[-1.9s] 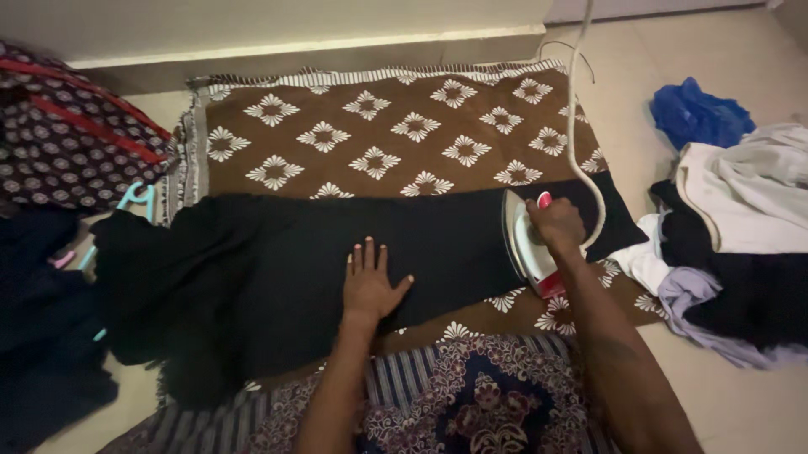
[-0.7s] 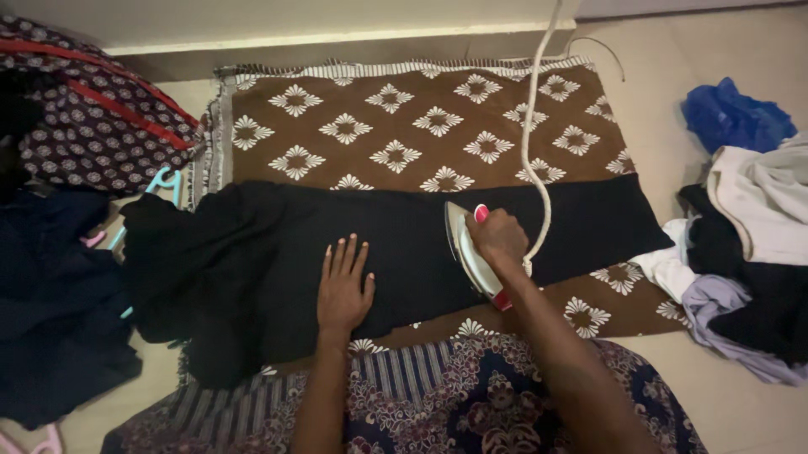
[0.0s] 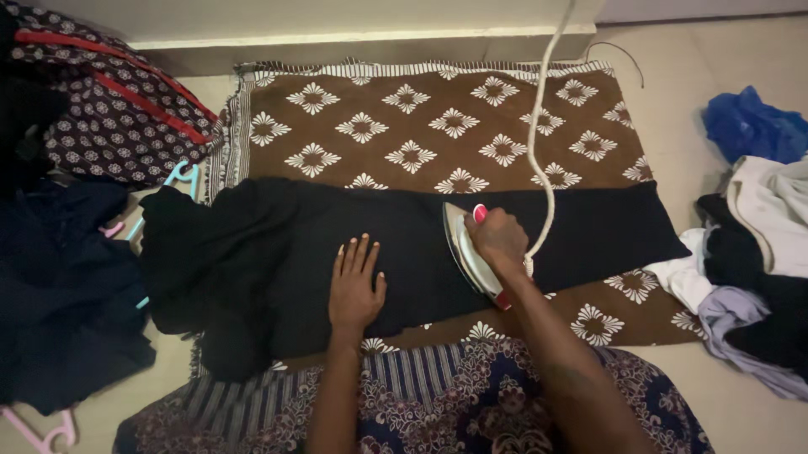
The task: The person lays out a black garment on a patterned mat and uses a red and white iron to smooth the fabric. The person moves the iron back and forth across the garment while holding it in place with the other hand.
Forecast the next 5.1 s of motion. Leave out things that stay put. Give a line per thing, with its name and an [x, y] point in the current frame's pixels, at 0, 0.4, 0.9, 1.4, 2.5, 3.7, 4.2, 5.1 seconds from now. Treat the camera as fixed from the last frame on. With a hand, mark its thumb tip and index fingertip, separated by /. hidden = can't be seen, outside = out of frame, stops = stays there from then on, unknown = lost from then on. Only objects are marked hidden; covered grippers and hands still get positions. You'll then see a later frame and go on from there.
red and white iron: [477, 255] [466, 240] [452, 250] [431, 259] [417, 252] [388, 246] [379, 248] [370, 246]
left hand: [380, 273]/[373, 242] [378, 272]/[372, 242] [376, 273]/[369, 243] [368, 273]/[349, 241] [320, 283]/[287, 257] [312, 284]/[280, 260] stops
right hand: [464, 217]/[487, 228] [452, 203]/[475, 212] [439, 211]/[461, 220] [416, 221]/[439, 230] [397, 217]/[420, 224] [364, 216]/[389, 221] [354, 221]/[378, 230] [339, 225]/[366, 225]

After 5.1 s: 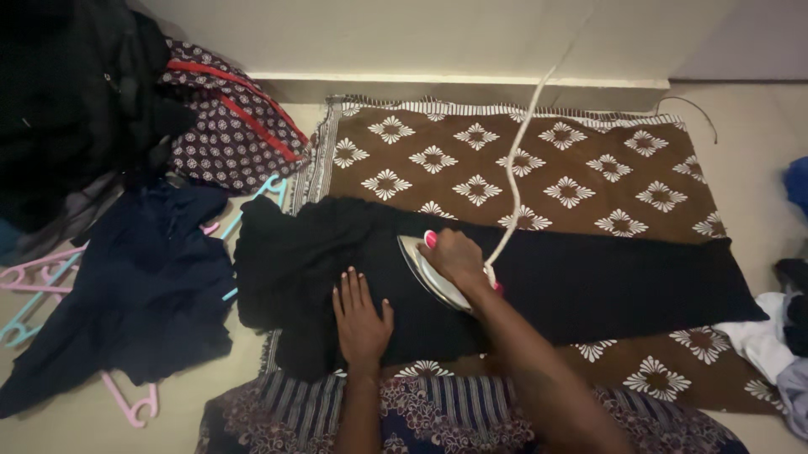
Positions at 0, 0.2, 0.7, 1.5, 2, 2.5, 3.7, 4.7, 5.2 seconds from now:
red and white iron: [443, 271] [456, 282] [450, 268] [404, 283] [431, 266] [435, 266] [416, 291] [484, 326] [463, 280]
left hand: [383, 301]/[358, 274] [376, 300]/[353, 275] [345, 292]/[345, 275] [315, 284]/[338, 280] [322, 287]/[336, 279] [321, 287]/[338, 280] [362, 295]/[351, 281] [406, 303]/[382, 274] [406, 301]/[382, 272]
right hand: [417, 248]/[441, 251] [429, 266]/[454, 266] [421, 267]/[446, 257] [377, 304]/[390, 283] [406, 284]/[423, 266] [412, 284]/[429, 265] [390, 312]/[403, 292] [460, 307]/[480, 308] [443, 254]/[462, 262]

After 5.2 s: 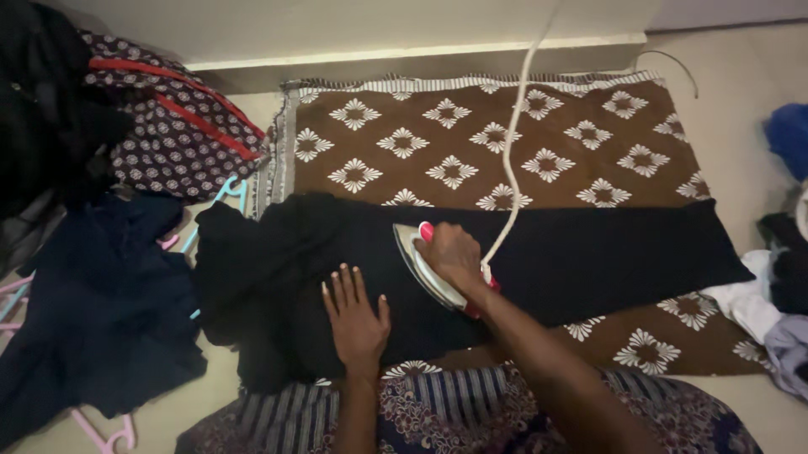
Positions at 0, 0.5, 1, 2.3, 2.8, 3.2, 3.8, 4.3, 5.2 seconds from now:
red and white iron: [438, 267] [438, 266] [467, 305] [474, 301] [463, 268] [467, 270] [492, 294] [489, 265] [522, 274]
right hand: [415, 243]/[436, 248] [417, 237]/[439, 241] [448, 274]/[469, 286] [457, 270]/[478, 279] [449, 234]/[469, 242] [452, 239]/[473, 244] [478, 259]/[502, 268] [476, 229]/[498, 237] [510, 236]/[533, 247]

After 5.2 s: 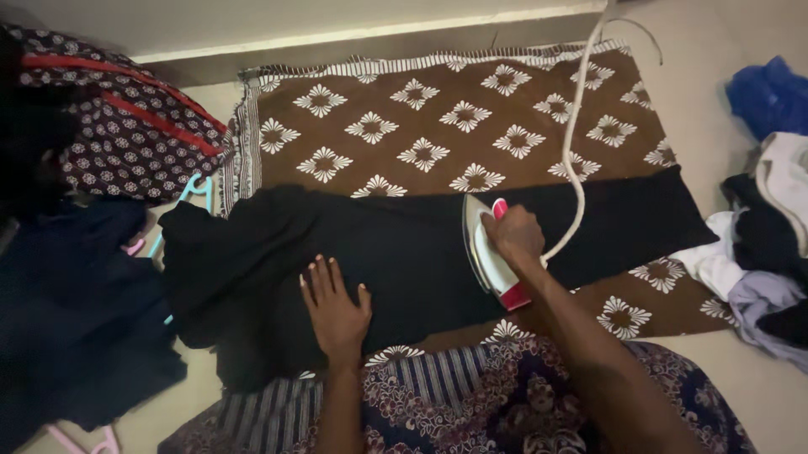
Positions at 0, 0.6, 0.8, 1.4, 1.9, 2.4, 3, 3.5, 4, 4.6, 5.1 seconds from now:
red and white iron: [495, 252] [510, 256] [524, 270] [526, 242] [536, 250] [552, 258] [559, 240] [575, 260] [578, 235] [589, 257] [597, 238]
right hand: [481, 216]/[505, 225] [497, 222]/[520, 230] [510, 235]/[534, 245] [515, 205]/[540, 212] [524, 215]/[547, 223] [541, 223]/[566, 233] [548, 205]/[572, 215] [566, 224]/[593, 234] [570, 200]/[597, 209] [582, 219]/[608, 231] [588, 201]/[614, 213]

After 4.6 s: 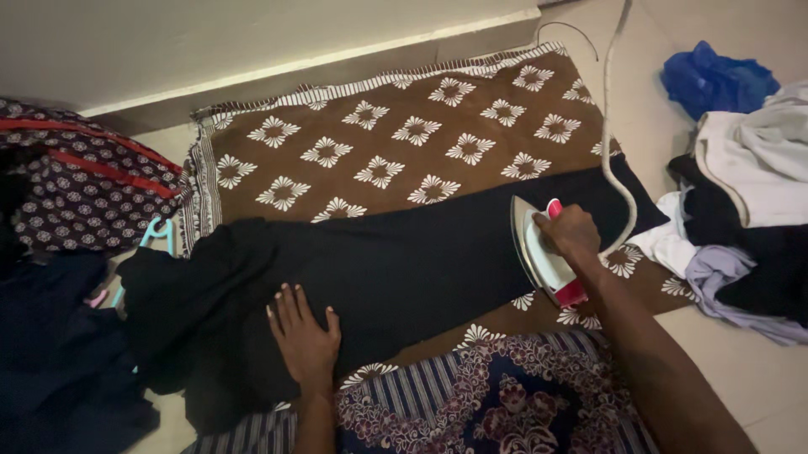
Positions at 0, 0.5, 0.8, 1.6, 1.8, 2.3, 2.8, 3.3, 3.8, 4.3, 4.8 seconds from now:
red and white iron: [545, 251] [552, 232] [551, 234] [569, 229] [567, 225] [582, 244] [600, 222] [604, 240] [610, 227] [607, 223] [607, 231]
right hand: [534, 216]/[560, 224] [538, 197]/[565, 206] [539, 200]/[566, 209] [555, 195]/[584, 202] [554, 189]/[583, 197] [572, 208]/[601, 219] [589, 187]/[619, 196] [597, 204]/[625, 218] [604, 188]/[634, 200] [602, 183]/[631, 193] [608, 193]/[634, 203]

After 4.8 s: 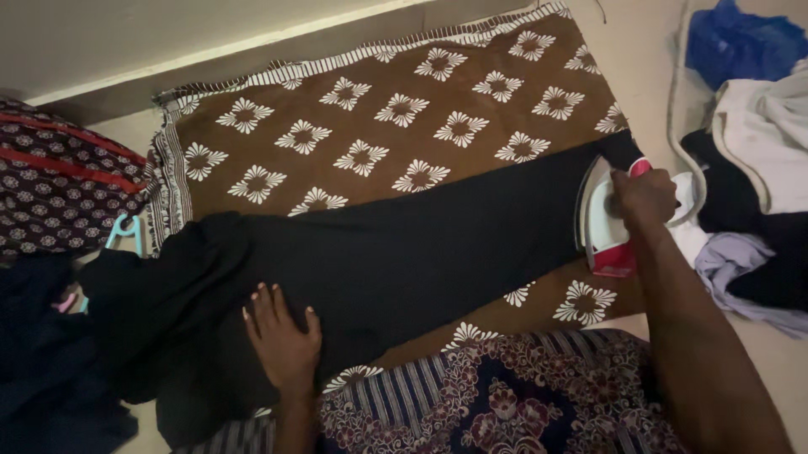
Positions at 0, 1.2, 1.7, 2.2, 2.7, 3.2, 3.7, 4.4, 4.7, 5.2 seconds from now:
red and white iron: [610, 216] [598, 229] [597, 209] [589, 229] [580, 222] [570, 217] [559, 227] [538, 201] [521, 204] [492, 211]
right hand: [612, 174]/[641, 185] [594, 190]/[617, 206] [591, 169]/[622, 180] [579, 191]/[605, 206] [570, 185]/[598, 197] [557, 181]/[582, 198] [544, 193]/[578, 204] [514, 195]/[542, 185] [498, 201]/[528, 192] [469, 211]/[499, 200]

